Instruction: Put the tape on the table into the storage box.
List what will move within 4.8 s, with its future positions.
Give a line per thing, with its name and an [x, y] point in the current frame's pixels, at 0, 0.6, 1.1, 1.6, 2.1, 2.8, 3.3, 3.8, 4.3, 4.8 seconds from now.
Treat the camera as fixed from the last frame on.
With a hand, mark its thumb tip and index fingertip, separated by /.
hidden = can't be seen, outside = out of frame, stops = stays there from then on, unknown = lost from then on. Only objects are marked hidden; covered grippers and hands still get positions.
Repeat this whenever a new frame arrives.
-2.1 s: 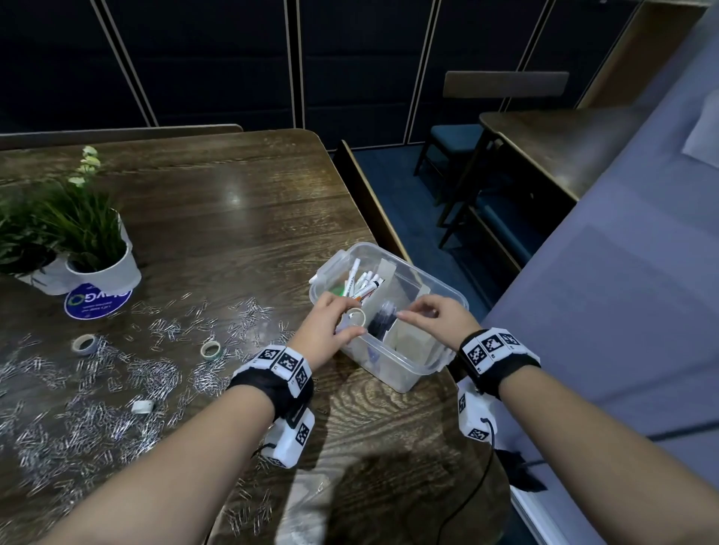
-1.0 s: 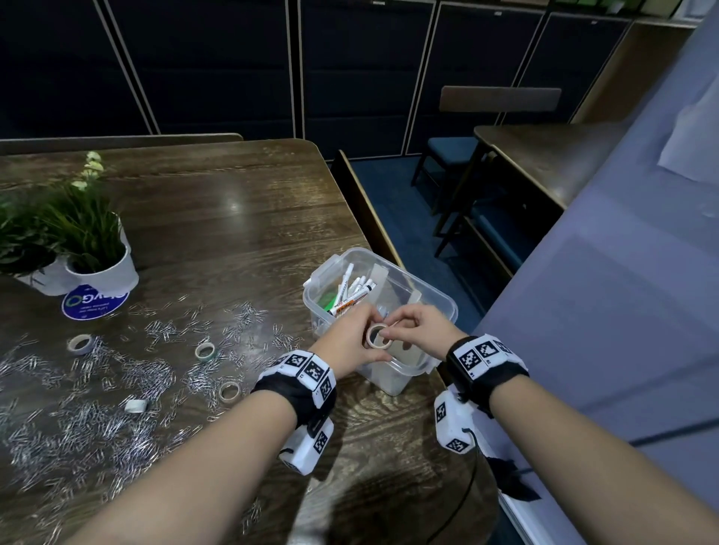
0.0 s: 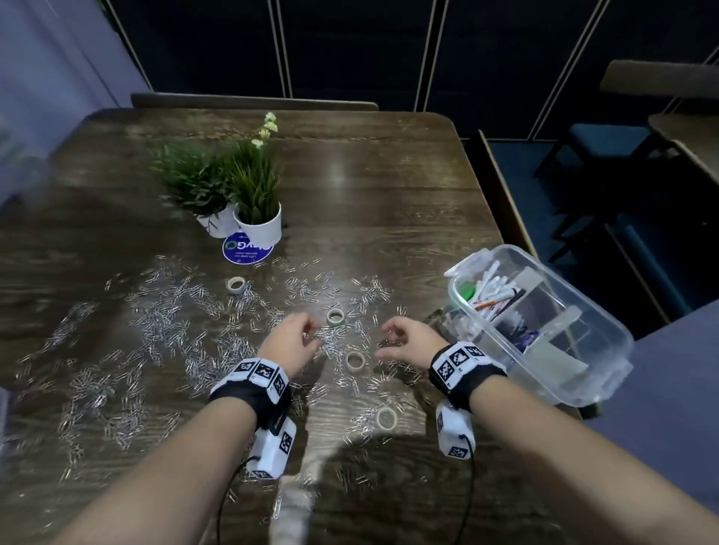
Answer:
white tape roll: [282, 352] [277, 348] [287, 340] [412, 341] [564, 373] hidden hidden hidden hidden hidden
beige tape roll: [355, 361] [354, 362] [403, 354] [559, 356] hidden hidden hidden hidden hidden hidden
green tape roll: [335, 317] [335, 317] [335, 317] [335, 317] [335, 317] [335, 317] [335, 316] [341, 323] [358, 322] [460, 327]
lavender tape roll: [236, 285] [236, 285] [236, 285] [236, 285] [236, 285] [236, 285] [236, 285] [242, 286] [248, 287] [344, 314]
left hand: [321, 340]/[316, 331] [278, 353]/[275, 348] [289, 348]/[285, 347] [420, 354]/[411, 336] [569, 381]/[555, 350] [353, 348]/[339, 330] [253, 317]/[236, 295] [250, 293]/[243, 274] [259, 285]/[249, 275] [356, 325]/[347, 301]
right hand: [372, 356]/[379, 333] [346, 367]/[347, 354] [391, 359]/[396, 344] [541, 359]/[544, 342] [593, 347]/[587, 357] [407, 317]/[412, 310] [315, 327]/[328, 300] [323, 324]/[331, 311] [340, 323]/[344, 313] [454, 337]/[460, 320]

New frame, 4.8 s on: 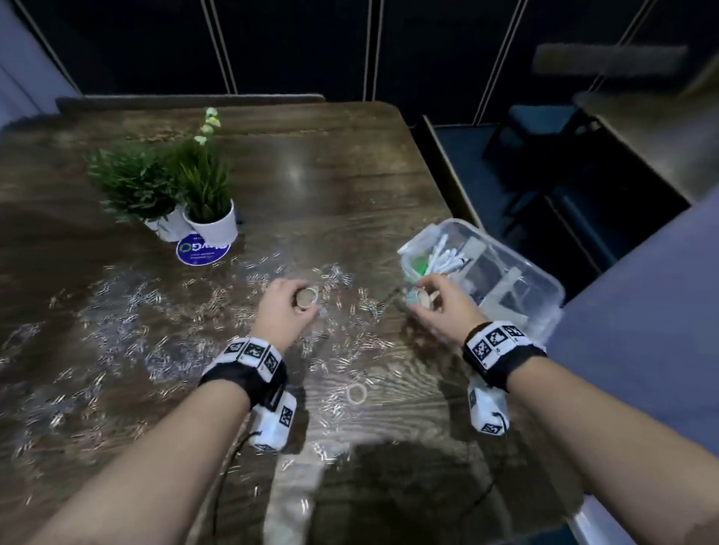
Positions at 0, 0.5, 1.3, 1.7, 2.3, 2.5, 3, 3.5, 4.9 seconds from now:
clear plastic storage box: [485, 283] [485, 283] [485, 283] [485, 283] [485, 283] [485, 283] [474, 295] [472, 289] [484, 302]
lavender tape roll: [306, 298] [488, 309] hidden hidden hidden hidden hidden hidden hidden
thin cream tape roll: [357, 393] [357, 393] [357, 393] [355, 394] [450, 310] [493, 313] hidden hidden hidden
left hand: [318, 306]/[308, 285] [503, 324]/[496, 299] [329, 396]/[305, 356] [316, 421]/[295, 368] [315, 408]/[296, 365] [317, 400]/[292, 368] [392, 348]/[370, 312] [487, 347]/[456, 332] [348, 379]/[326, 353]
right hand: [410, 306]/[415, 290] [524, 327]/[530, 308] [397, 378]/[396, 346] [351, 400]/[349, 380] [431, 313]/[440, 299] [478, 312]/[490, 300] [509, 349]/[517, 308] [487, 352]/[489, 323] [445, 327]/[465, 331]

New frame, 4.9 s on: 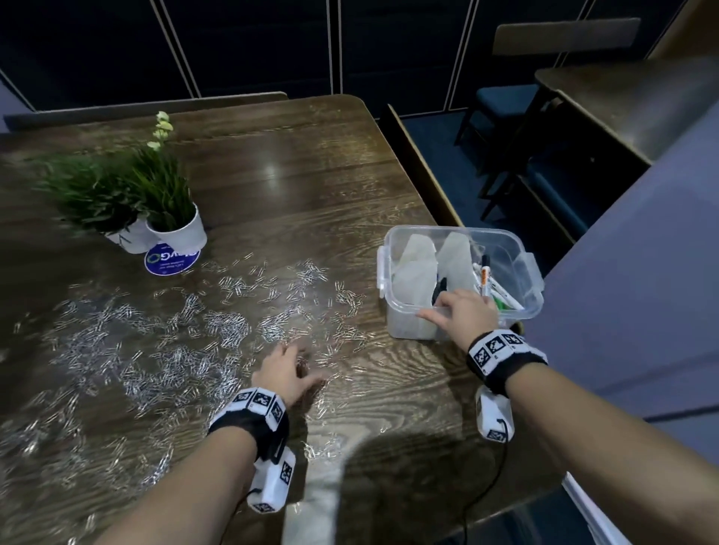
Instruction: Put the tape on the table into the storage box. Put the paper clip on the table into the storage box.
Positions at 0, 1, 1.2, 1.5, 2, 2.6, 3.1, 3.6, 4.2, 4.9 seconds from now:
clear plastic storage box: [455, 281] [434, 335] stops
pinch of silver paper clips: hidden hidden hidden hidden hidden hidden [321, 375] [396, 290] hidden hidden
left hand: [326, 373]/[304, 349] [317, 381]/[312, 377] [316, 379]/[311, 378] [314, 379]/[310, 380] [315, 380]/[309, 380] [315, 379]/[310, 376] [320, 372]/[314, 376] [394, 291]/[393, 289] [369, 281]/[365, 265] [361, 344]/[357, 333]
right hand: [417, 310]/[438, 312] [365, 367]/[363, 342] [364, 356]/[367, 344] [369, 356]/[372, 353] [366, 352]/[377, 351] [418, 285]/[418, 286] [418, 307]/[446, 316] [412, 314]/[440, 318] [411, 314]/[442, 319] [408, 304]/[437, 314]

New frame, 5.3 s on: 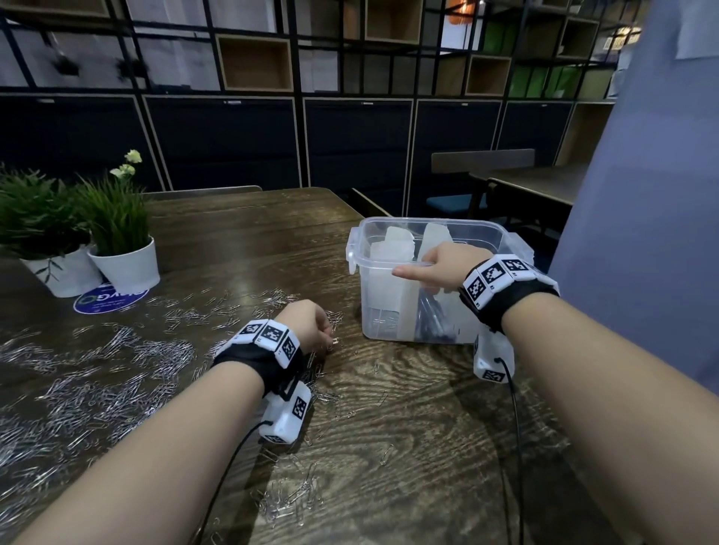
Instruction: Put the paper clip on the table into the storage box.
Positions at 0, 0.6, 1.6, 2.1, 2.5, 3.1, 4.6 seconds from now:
pinch of silver paper clips: hidden hidden hidden [296, 361] [329, 247] hidden hidden
left hand: [331, 342]/[329, 339] [375, 229]/[376, 228] [300, 384]/[294, 360] [294, 364]/[295, 357] [328, 247]/[324, 246] [315, 253]/[310, 243] [357, 231]/[361, 231]
right hand: [393, 267]/[429, 286] [383, 277]/[427, 290] [383, 272]/[423, 286] [381, 273]/[423, 285] [382, 273]/[423, 288] [382, 268]/[424, 282] [377, 277]/[419, 290]

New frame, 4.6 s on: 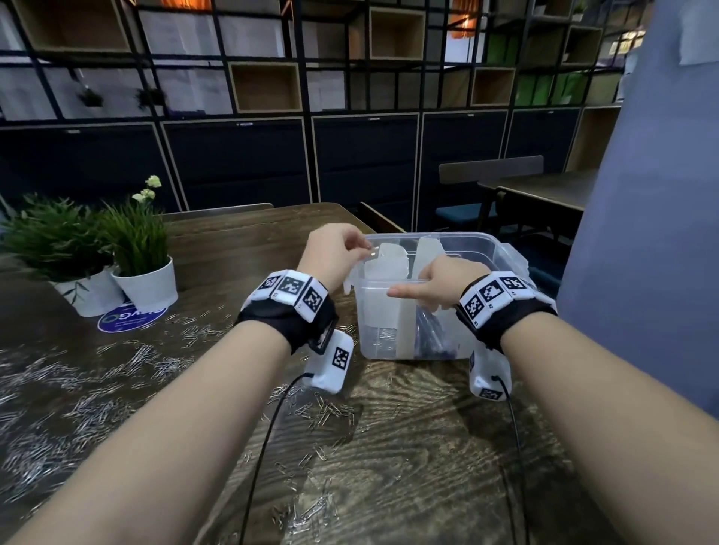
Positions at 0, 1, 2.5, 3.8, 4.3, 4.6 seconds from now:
left hand: [367, 246]/[370, 246] [353, 346]/[351, 323] [366, 237]/[366, 242] [370, 364]/[371, 350] [364, 362]/[371, 366] [360, 359]/[364, 353]
right hand: [387, 290]/[430, 303] [392, 275]/[431, 282] [397, 286]/[439, 298] [403, 278]/[443, 285] [403, 281]/[445, 290] [403, 281]/[444, 294]

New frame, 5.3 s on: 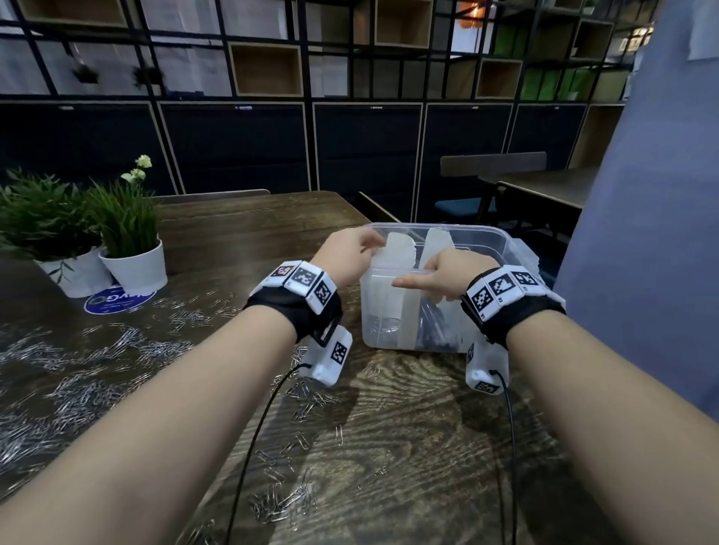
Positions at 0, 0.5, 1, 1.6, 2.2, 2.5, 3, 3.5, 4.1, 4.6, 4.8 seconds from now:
pinch of silver paper clips: hidden hidden hidden hidden hidden hidden [318, 395] [321, 300] hidden hidden hidden
left hand: [375, 246]/[385, 242] [312, 423]/[307, 382] [318, 428]/[319, 390] [321, 403]/[306, 393] [319, 396]/[302, 390] [317, 397]/[300, 392] [314, 387]/[294, 381] [321, 299]/[313, 310] [374, 242]/[365, 244] [305, 345]/[290, 334] [282, 430]/[268, 378]
right hand: [393, 279]/[434, 295] [405, 283]/[421, 252] [390, 408]/[365, 364] [379, 394]/[371, 388] [379, 396]/[385, 391] [373, 397]/[387, 393] [387, 238]/[389, 246] [408, 249]/[405, 268] [401, 316]/[406, 332] [366, 410]/[364, 382] [345, 435]/[330, 379]

